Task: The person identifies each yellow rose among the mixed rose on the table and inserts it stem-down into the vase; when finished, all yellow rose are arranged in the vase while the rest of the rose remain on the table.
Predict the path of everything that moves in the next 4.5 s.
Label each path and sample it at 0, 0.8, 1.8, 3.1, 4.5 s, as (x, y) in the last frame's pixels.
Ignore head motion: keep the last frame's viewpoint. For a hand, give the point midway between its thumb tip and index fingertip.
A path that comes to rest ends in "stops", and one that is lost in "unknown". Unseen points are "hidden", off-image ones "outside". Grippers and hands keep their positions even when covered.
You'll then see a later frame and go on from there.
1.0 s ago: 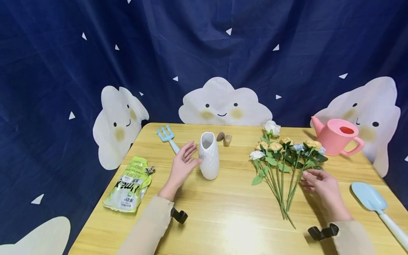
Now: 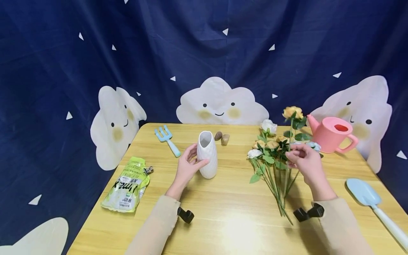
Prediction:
yellow rose: (293, 113) (231, 53) (214, 54) (204, 136) (204, 136)
right hand: (287, 151) (225, 106) (208, 106) (250, 153) (281, 164)

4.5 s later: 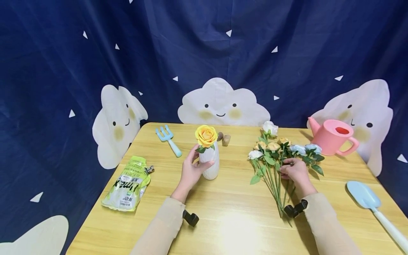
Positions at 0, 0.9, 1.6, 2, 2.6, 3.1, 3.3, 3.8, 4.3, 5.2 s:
yellow rose: (284, 142) (285, 99) (255, 39) (235, 41) (201, 113) (194, 122) stops
right hand: (282, 165) (275, 137) (233, 94) (215, 94) (212, 120) (243, 132) (255, 139) (273, 156) (278, 170) (278, 172)

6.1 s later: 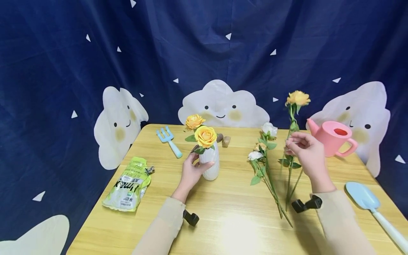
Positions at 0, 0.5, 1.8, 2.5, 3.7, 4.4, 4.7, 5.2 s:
yellow rose: (298, 99) (281, 52) (217, 88) (207, 108) stops
yellow rose: (260, 147) (260, 147) (260, 147) hidden (260, 147) (269, 134) (281, 109) (308, 70)
right hand: (287, 139) (255, 101) (213, 125) (241, 140) (267, 169) (274, 159) (275, 140) (267, 106)

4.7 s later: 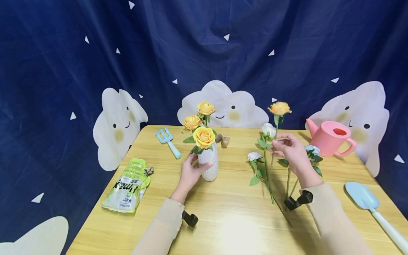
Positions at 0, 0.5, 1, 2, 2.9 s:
yellow rose: (279, 109) (305, 70) (272, 74) (235, 100) (226, 101)
right hand: (273, 141) (265, 106) (239, 107) (217, 126) (213, 124)

